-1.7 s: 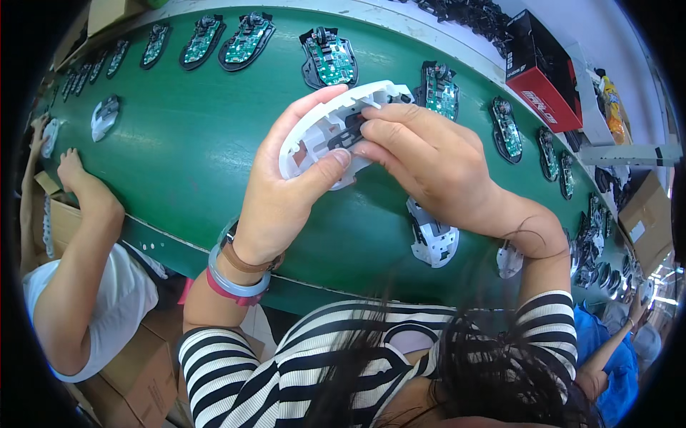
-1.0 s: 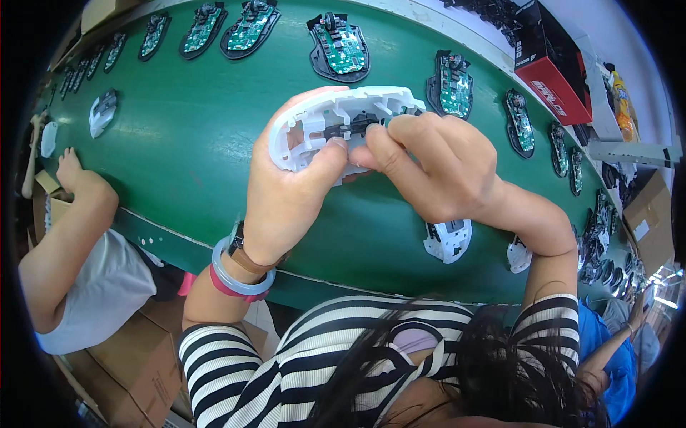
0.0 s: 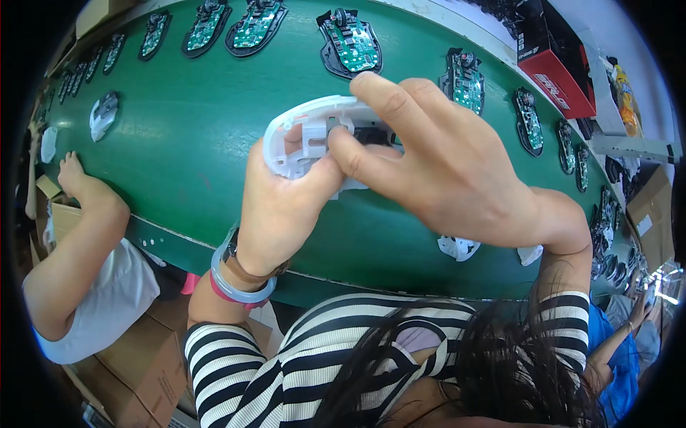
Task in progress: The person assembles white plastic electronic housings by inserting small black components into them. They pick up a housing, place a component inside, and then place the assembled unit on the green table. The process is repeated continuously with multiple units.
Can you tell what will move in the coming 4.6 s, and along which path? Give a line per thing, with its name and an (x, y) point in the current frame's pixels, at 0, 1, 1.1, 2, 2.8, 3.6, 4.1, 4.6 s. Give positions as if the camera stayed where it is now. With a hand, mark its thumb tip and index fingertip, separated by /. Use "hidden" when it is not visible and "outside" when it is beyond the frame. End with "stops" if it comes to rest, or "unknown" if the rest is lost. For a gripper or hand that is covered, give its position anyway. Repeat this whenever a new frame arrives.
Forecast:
white mouse housing: (332, 139) (325, 133) (316, 131) (318, 113) (308, 83) (281, 113) (275, 98) (269, 105)
small black plastic insert: (367, 136) (360, 118) (343, 134) (313, 138) hidden hidden hidden hidden
black side-button piece: hidden hidden hidden hidden hidden (303, 130) (296, 130) (289, 130)
left hand: (347, 146)/(356, 116) (330, 139)/(338, 90) (326, 141)/(328, 95) (340, 193)/(315, 68) (330, 134)/(301, 53) (330, 176)/(316, 79) (317, 144)/(285, 65) (327, 188)/(288, 59)
right hand: (389, 158)/(349, 136) (367, 155)/(343, 134) (359, 157)/(341, 133) (334, 200)/(309, 107) (551, 47)/(549, 45) (341, 129)/(311, 110) (327, 151)/(283, 139) (314, 126)/(293, 100)

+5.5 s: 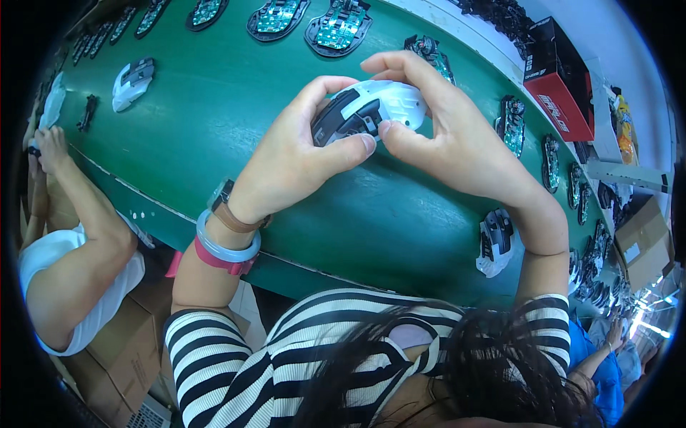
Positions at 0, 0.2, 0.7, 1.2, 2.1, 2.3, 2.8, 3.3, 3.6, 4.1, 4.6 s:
white mouse housing: (364, 113) (368, 118) (423, 224) stops
white mouse housing: (133, 85) (133, 85) (133, 85) (133, 85) (344, 90) (326, 94) (336, 107) (300, 107) (300, 117) (298, 118) (291, 115)
small black plastic insert: hidden hidden hidden hidden (351, 89) (329, 97) (343, 104) (340, 113) (338, 118) (331, 117) hidden
left hand: (372, 143)/(364, 91) (367, 152)/(358, 93) (392, 192)/(452, 203) (132, 83)/(148, 37) (328, 93)/(342, 49) (318, 110)/(329, 59) (327, 131)/(343, 71) (316, 118)/(326, 90) (315, 123)/(328, 98) (299, 128)/(314, 99) (299, 125)/(317, 109)
right hand: (386, 132)/(374, 70) (382, 141)/(380, 62) (464, 89)/(464, 55) outside (383, 103)/(383, 81) (361, 111)/(354, 84) (363, 112)/(379, 72) (352, 121)/(322, 96) (351, 140)/(343, 110) (336, 159)/(324, 119) (344, 148)/(326, 123)

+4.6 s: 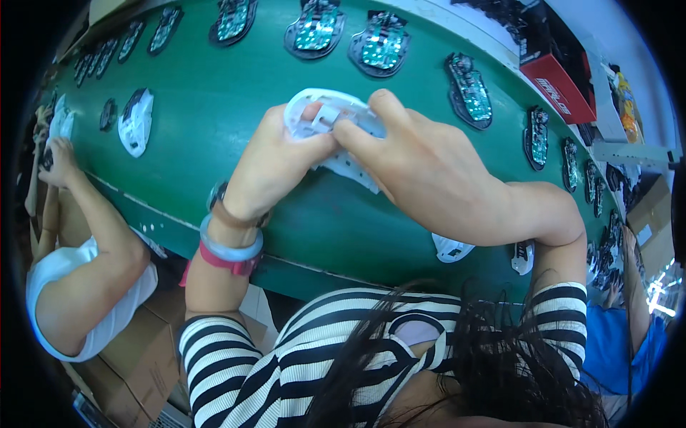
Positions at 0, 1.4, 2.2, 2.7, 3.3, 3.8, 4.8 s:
white mouse housing: (334, 131) (295, 111) (303, 99) (288, 104) (295, 105) (384, 198) (395, 203)
white mouse housing: (135, 122) (135, 122) (135, 122) (135, 122) (135, 122) (135, 122) (212, 96)
black side-button piece: hidden (337, 104) (335, 130) (320, 117) (316, 123) hidden hidden
left hand: (335, 140)/(349, 122) (337, 138)/(314, 75) (342, 148)/(298, 78) (322, 142)/(284, 69) (323, 137)/(276, 64) (347, 177)/(395, 164) (162, 102)/(216, 77)
right hand: (380, 159)/(362, 136) (341, 106)/(338, 79) (356, 134)/(361, 105) (333, 142)/(337, 71) (337, 128)/(331, 75) (385, 244)/(390, 241) (438, 36)/(429, 18)

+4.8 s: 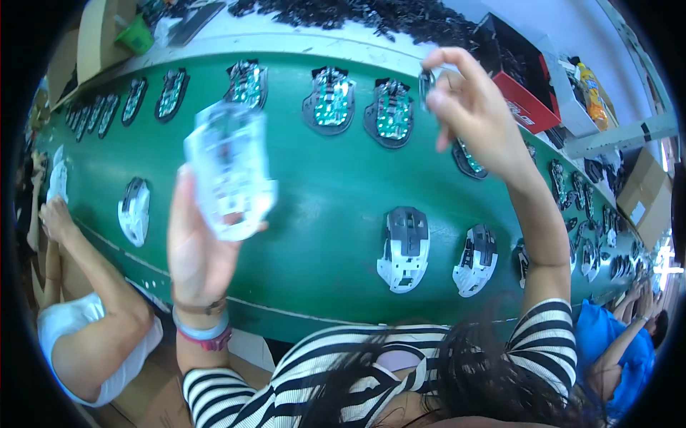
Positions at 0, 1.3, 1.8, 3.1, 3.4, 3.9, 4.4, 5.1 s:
white mouse housing: (230, 169) (293, 186) (286, 190) (292, 168) (273, 169) (263, 175) (245, 175) (240, 173)
small black plastic insert: (427, 88) (302, 181) (297, 186) hidden hidden hidden hidden hidden
black side-button piece: hidden hidden hidden hidden hidden (427, 85) (273, 161) (256, 172)
left hand: (181, 173)/(230, 148) (294, 197)/(292, 157) (290, 196)/(301, 171) (292, 214)/(266, 135) (284, 211)/(254, 145) (283, 204)/(264, 143) (270, 198)/(255, 145) (263, 201)/(246, 144)
right hand: (428, 98)/(419, 81) (325, 199)/(319, 155) (315, 194)/(306, 163) (501, 68)/(503, 68) (486, 72)/(487, 73) (435, 100)/(434, 87) (289, 180)/(276, 158) (260, 179)/(268, 131)

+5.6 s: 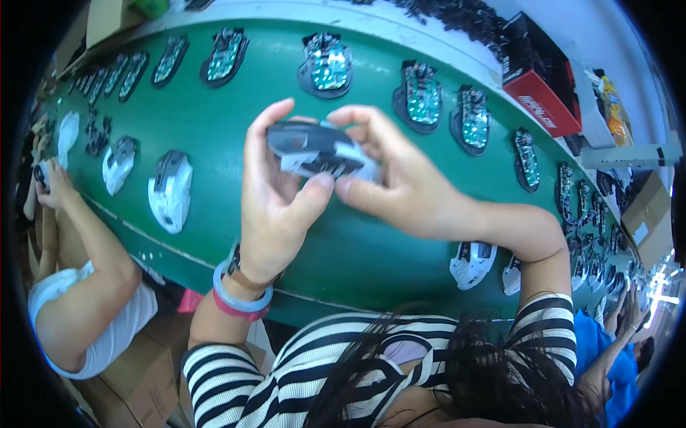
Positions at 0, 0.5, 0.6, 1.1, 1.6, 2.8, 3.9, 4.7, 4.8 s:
white mouse housing: (322, 153) (397, 233) stops
white mouse housing: (170, 190) (170, 190) (170, 190) (179, 174) (227, 124) (257, 162) (249, 165) (254, 158) (245, 147)
small black plastic insert: hidden hidden hidden (409, 47) (355, 120) (272, 155) (287, 151) (270, 156) (267, 157)
left hand: (333, 179)/(288, 104) (366, 211)/(419, 155) (364, 208)/(413, 152) (173, 172)/(175, 138) (204, 140)/(221, 103) (266, 171)/(266, 123) (263, 168)/(264, 137) (259, 170)/(267, 144) (246, 197)/(253, 132)
right hand: (337, 185)/(332, 127) (443, 87)/(441, 60) (432, 23)/(431, 12) (410, 45)/(409, 38) (386, 111)/(371, 96) (295, 164)/(305, 148) (300, 176)/(269, 153) (286, 192)/(265, 150) (270, 207)/(253, 148)

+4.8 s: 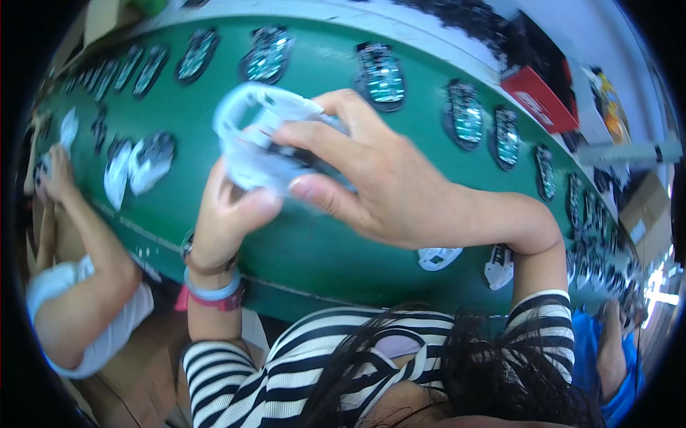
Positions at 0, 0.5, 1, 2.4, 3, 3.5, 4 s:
white mouse housing: (279, 141) (367, 149) (320, 145) (281, 169) (271, 156) (255, 169) (359, 217)
black side-button piece: hidden hidden hidden (257, 161) (251, 153) (234, 188) hidden
left hand: (278, 191)/(280, 129) (316, 184)/(307, 130) (290, 177)/(273, 152) (259, 174)/(247, 136) (257, 189)/(203, 119) (234, 195)/(189, 126) (254, 169)/(234, 104)
right hand: (301, 201)/(285, 143) (536, 31)/(526, 26) (513, 69)/(510, 69) (272, 159)/(264, 138) (249, 159)/(253, 104) (248, 195)/(242, 121) (344, 224)/(374, 148)

